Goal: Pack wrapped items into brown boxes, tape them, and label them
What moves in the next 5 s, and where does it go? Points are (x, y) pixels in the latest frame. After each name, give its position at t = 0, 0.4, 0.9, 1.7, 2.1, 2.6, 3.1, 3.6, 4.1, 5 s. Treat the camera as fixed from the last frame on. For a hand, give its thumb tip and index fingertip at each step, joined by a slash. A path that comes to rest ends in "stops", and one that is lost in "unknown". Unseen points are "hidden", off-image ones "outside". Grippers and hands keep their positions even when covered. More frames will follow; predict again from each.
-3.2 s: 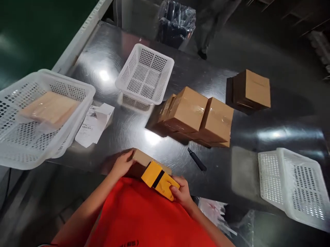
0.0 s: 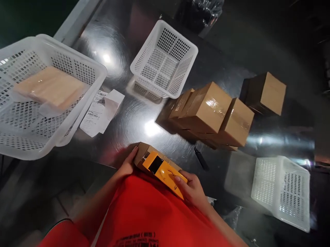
yellow tape dispenser: (164, 172) (163, 172) (179, 187) (194, 195) (197, 197) (200, 195) (179, 185) (182, 184) (182, 173) (226, 214)
brown cardboard box: (145, 155) (151, 158) (164, 166) (184, 174) (176, 168) (182, 176) (171, 166) (164, 162) (178, 170) outside
left hand: (141, 163)/(138, 147) (144, 176)/(142, 140) (145, 169)/(153, 150) (158, 145)/(152, 144) (157, 145)/(150, 146) (164, 147)/(154, 143) (163, 150)/(152, 150) (157, 149)/(150, 150) (167, 164)/(163, 154) (185, 200)/(180, 146)
right hand: (175, 174)/(183, 186) (174, 176)/(177, 185) (185, 188)/(189, 197) (187, 189)/(183, 193) (197, 197)/(203, 205) (196, 193)/(198, 197) (176, 186)/(177, 189) (182, 186)/(181, 189) (171, 168)/(170, 167) (206, 195)/(206, 166)

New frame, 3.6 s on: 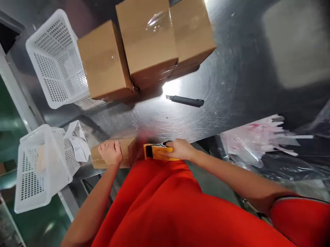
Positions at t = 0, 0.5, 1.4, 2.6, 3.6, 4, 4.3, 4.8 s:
yellow tape dispenser: (159, 152) (136, 150) (154, 175) (163, 132) (272, 72) stops
brown cardboard box: (114, 153) (108, 160) outside hidden (82, 146) stops
brown cardboard box: (104, 62) (104, 62) (104, 62) (104, 62) (109, 75) (126, 126) (120, 138) (107, 139)
brown cardboard box: (147, 36) (147, 36) (147, 36) (147, 36) (149, 35) (165, 103) (150, 124) (144, 129)
left hand: (116, 142)/(116, 145) (128, 148)/(125, 141) (93, 191)/(74, 154) unknown
right hand: (162, 152)/(170, 152) (137, 147)/(142, 144) (111, 176)/(109, 147) (166, 144)/(163, 137) (158, 16)/(163, 9) (171, 92)/(174, 75) (154, 120)/(159, 103) (179, 101)/(179, 95)

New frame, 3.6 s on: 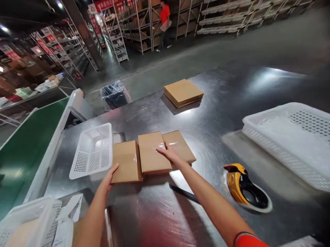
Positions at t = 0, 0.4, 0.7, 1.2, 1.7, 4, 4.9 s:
black utility knife: (185, 194) (185, 194) (185, 194) (187, 195) (207, 149) (206, 143) (206, 143)
brown cardboard box: (125, 162) (128, 217) (118, 237) (109, 236) stops
brown cardboard box: (154, 152) (165, 203) (152, 221) (145, 226) (142, 219) (127, 236) (127, 236)
brown cardboard box: hidden (130, 162) (130, 162) (130, 162) (130, 162) (130, 162) (155, 217)
brown cardboard box: hidden (153, 155) (153, 155) (153, 155) (153, 155) (153, 155) (190, 208)
brown cardboard box: (179, 146) (179, 146) (179, 146) (179, 146) (179, 146) (225, 188) (234, 200)
left hand: (117, 163)/(119, 164) (116, 220)/(118, 214) (114, 238)/(105, 226) (145, 242)/(142, 219) (139, 231)/(137, 214) (148, 241)/(146, 215) (158, 203)/(147, 185)
right hand: (158, 146)/(161, 140) (169, 195)/(171, 175) (157, 217)/(161, 192) (180, 196)/(178, 188) (206, 149)/(209, 147) (229, 185)/(235, 177) (182, 190)/(181, 175)

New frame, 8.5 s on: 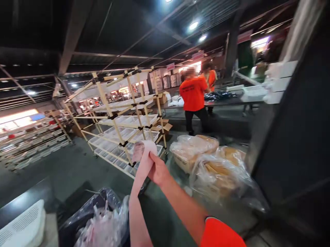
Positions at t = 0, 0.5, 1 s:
strip of shipping labels: (140, 175) (153, 198) outside

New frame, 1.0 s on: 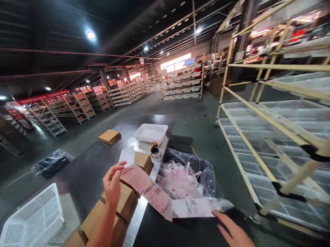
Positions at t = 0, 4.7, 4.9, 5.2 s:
strip of shipping labels: (155, 193) hidden (131, 191) (120, 195)

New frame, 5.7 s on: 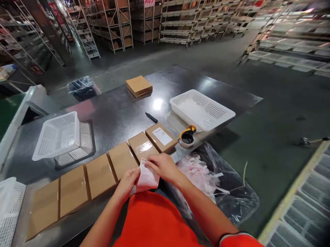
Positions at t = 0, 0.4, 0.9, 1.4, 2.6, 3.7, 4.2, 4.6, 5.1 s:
strip of shipping labels: (147, 176) (140, 174) (98, 193) (87, 201) hidden hidden (120, 207) (118, 207) (137, 184)
left hand: (142, 168)/(147, 178) (124, 195)/(127, 201) (80, 224)/(89, 233) (81, 219)/(93, 207) unknown
right hand: (143, 161)/(148, 167) (149, 134)/(150, 136) (101, 150)/(107, 150) (81, 165)/(86, 165) outside unknown

